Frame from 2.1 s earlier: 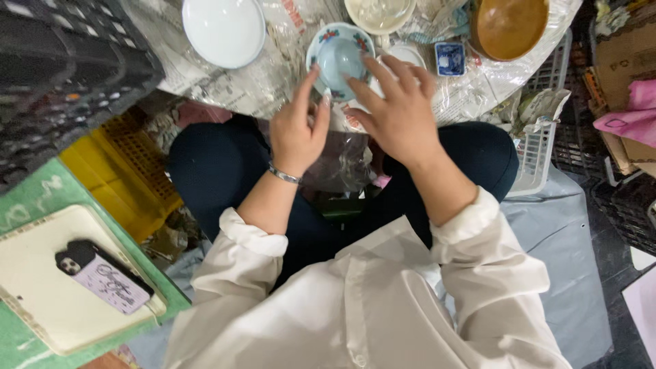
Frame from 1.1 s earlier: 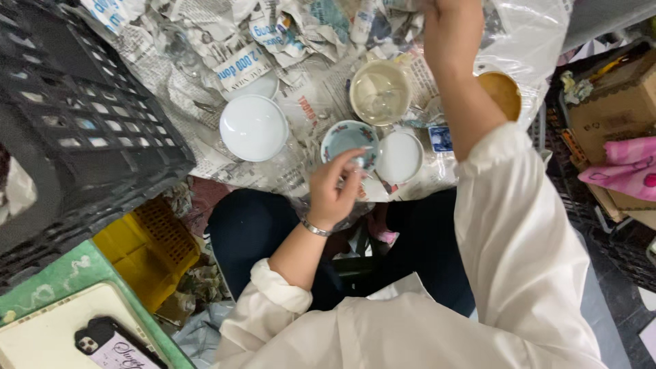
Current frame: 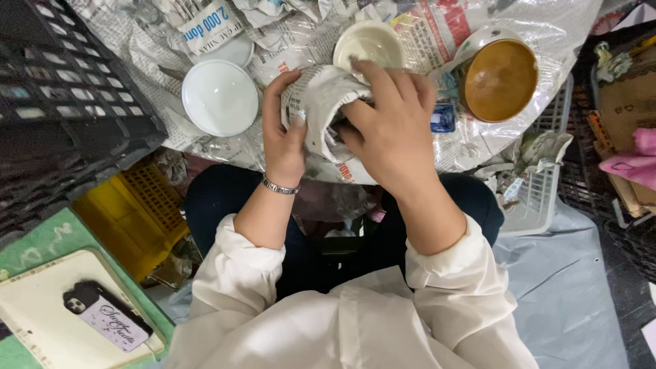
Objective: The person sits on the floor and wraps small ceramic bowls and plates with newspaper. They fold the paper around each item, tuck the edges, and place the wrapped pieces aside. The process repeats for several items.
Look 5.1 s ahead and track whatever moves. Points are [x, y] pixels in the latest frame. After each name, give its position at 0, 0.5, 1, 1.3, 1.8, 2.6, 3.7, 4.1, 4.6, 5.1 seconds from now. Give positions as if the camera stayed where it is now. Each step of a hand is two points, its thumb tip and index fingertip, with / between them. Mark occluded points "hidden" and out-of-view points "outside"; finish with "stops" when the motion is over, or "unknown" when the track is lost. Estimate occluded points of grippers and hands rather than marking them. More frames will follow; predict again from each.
newspaper sheet with blue print: [326, 108] [330, 102] [328, 104] [328, 102] [328, 102] [348, 100] [307, 73] [293, 69] [301, 69] [339, 94]
crumpled newspaper wad: [348, 121] [343, 114] hidden hidden hidden hidden [486, 56] [425, 82] hidden hidden
left hand: [305, 114]/[293, 71] [293, 98]/[298, 63] [317, 106]/[306, 69] [321, 111]/[303, 69] [327, 112]/[302, 68] [351, 155]/[326, 71] [327, 101]/[256, 55] [315, 99]/[249, 60] [321, 105]/[257, 59] [346, 115]/[301, 66]
right hand: [343, 130]/[345, 106] [346, 119]/[349, 103] [353, 143]/[355, 124] [346, 143]/[347, 117] [354, 116]/[348, 90] [348, 106]/[350, 78] [497, 79]/[504, 45] [458, 51]/[449, 45] [484, 40]/[464, 7] [367, 112]/[372, 90]

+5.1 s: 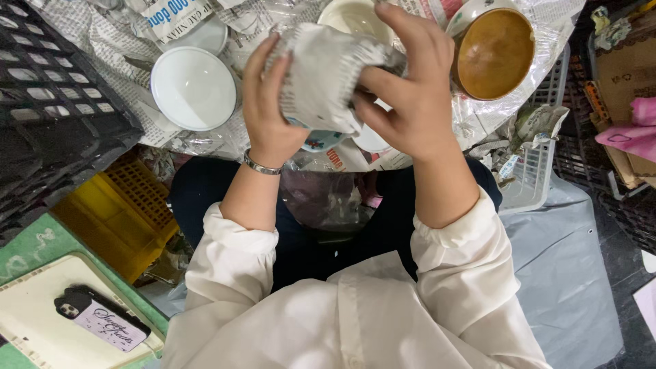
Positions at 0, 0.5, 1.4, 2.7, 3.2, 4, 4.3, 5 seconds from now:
newspaper sheet with blue print: [326, 80] [336, 83] [351, 93] [327, 57] [345, 40] [283, 53] [294, 51] [283, 57]
clear glass cup: hidden hidden hidden [292, 95] hidden hidden [428, 9] [416, 14]
left hand: [336, 102]/[282, 50] [335, 101]/[307, 62] [340, 128]/[301, 50] [281, 91]/[283, 64] [279, 74]/[287, 69] [217, 56]/[229, 30] [223, 59]/[231, 34] [268, 77]/[277, 67]
right hand: [357, 99]/[361, 74] [355, 87]/[357, 58] [496, 93]/[477, 16] [410, 44]/[428, 11] [333, 107]/[330, 68] outside outside [413, 47]/[448, 4]

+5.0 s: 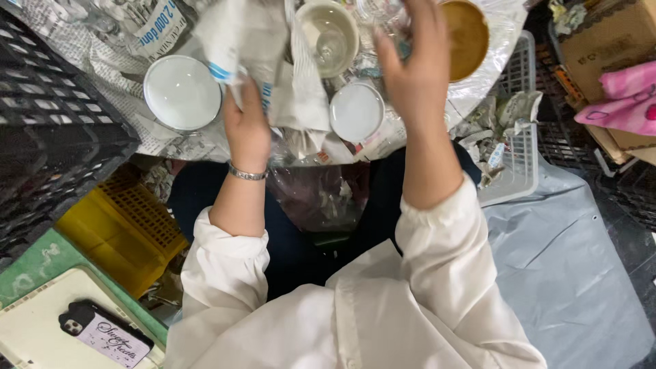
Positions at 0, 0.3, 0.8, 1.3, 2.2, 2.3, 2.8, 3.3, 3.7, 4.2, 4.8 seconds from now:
newspaper sheet with blue print: [264, 62] [370, 137] [413, 256] [389, 272] [404, 308] [405, 305] [415, 261] [423, 262] [424, 263] [444, 277] [441, 269]
left hand: [251, 79]/[260, 72] [355, 186]/[357, 158] [372, 269]/[391, 248] [339, 226]/[342, 214] [434, 299]/[446, 256] [426, 266]/[429, 228] [394, 254]/[380, 225] [360, 228]/[360, 203] [376, 250]/[376, 241] [424, 279]/[411, 249] [426, 266]/[435, 230]
right hand: [379, 40]/outside [379, 202]/[419, 147] [468, 252]/[474, 242] [469, 277]/[463, 266] [462, 300]/[456, 287] [460, 297]/[455, 287] [458, 256]/[452, 256] [469, 252]/[462, 245] [475, 252]/[470, 243] [490, 296]/[488, 290] [458, 269]/[458, 261]

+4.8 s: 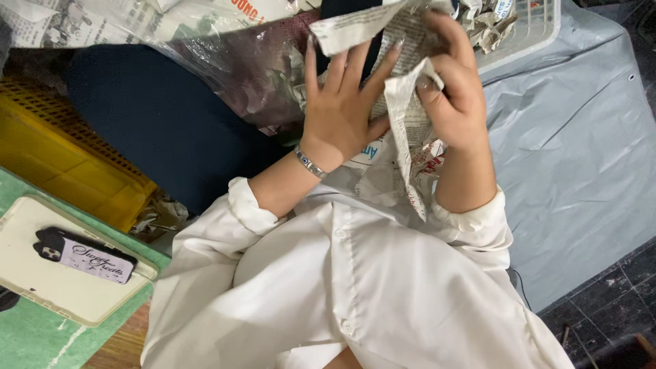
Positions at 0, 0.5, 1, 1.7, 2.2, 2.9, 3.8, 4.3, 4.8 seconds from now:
newspaper sheet with blue print: [402, 103] [425, 83] [400, 104] [398, 87] [387, 101] [412, 95] [393, 107] [391, 93] [378, 81]
left hand: [392, 115]/[393, 53] [394, 118]/[410, 62] [387, 92]/[402, 48] [326, 113]/[325, 79] [312, 90]/[291, 61] [397, 130]/[400, 63] [356, 124]/[372, 93] [399, 173]/[375, 149] [374, 168]/[395, 125]
right hand: [417, 82]/[418, 76] [490, 47]/[490, 16] [426, 80]/[423, 61] [486, 35]/[496, 12] [480, 42]/[488, 19] [485, 86]/[494, 82] [421, 29]/[428, 11] [450, 13]/[451, 3] outside

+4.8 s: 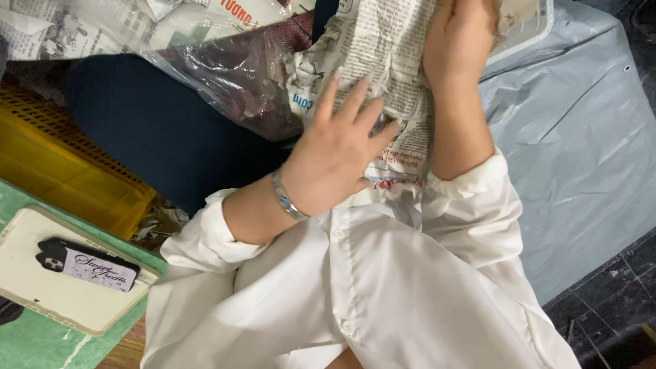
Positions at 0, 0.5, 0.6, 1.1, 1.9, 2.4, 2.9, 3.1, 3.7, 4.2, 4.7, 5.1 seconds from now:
newspaper sheet with blue print: [374, 82] [392, 89] [400, 85] [405, 86] [374, 118] [361, 88] [356, 110] [353, 115] [373, 126] [375, 83] stops
left hand: [373, 169]/[392, 126] [404, 143]/[429, 73] [403, 141]/[428, 71] [402, 135]/[410, 71] [358, 118]/[360, 74] [390, 156]/[396, 107] [382, 126]/[396, 57] [374, 110]/[391, 59] [328, 131]/[367, 119] [358, 135]/[329, 83] [332, 73]/[333, 79] [336, 126]/[324, 103]
right hand: outside outside [507, 13]/outside [467, 84]/[496, 49] [449, 118]/[426, 109] [419, 131]/[411, 118] [445, 130]/[418, 125] [399, 141]/[385, 132] [412, 148]/[414, 131] [423, 91]/[428, 84] [431, 61]/[437, 87] [422, 60]/[450, 44]

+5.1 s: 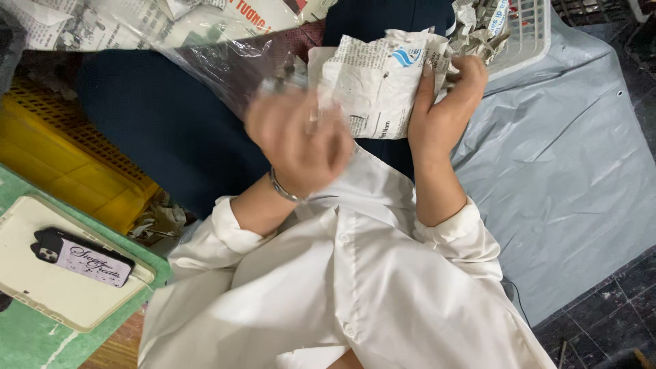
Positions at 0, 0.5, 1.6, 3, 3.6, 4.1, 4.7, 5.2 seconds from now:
newspaper sheet with blue print: [377, 85] [395, 80] [496, 81] [281, 64] outside outside outside outside
left hand: [344, 124]/[335, 101] [390, 112]/[389, 54] [365, 119]/[322, 66] [281, 84]/[273, 62] outside outside outside [160, 11]/outside
right hand: [428, 68]/[456, 54] [436, 61]/[454, 32] [455, 120]/[458, 100] [329, 61]/[343, 40] outside [173, 36]/[123, 12] outside [175, 8]/outside

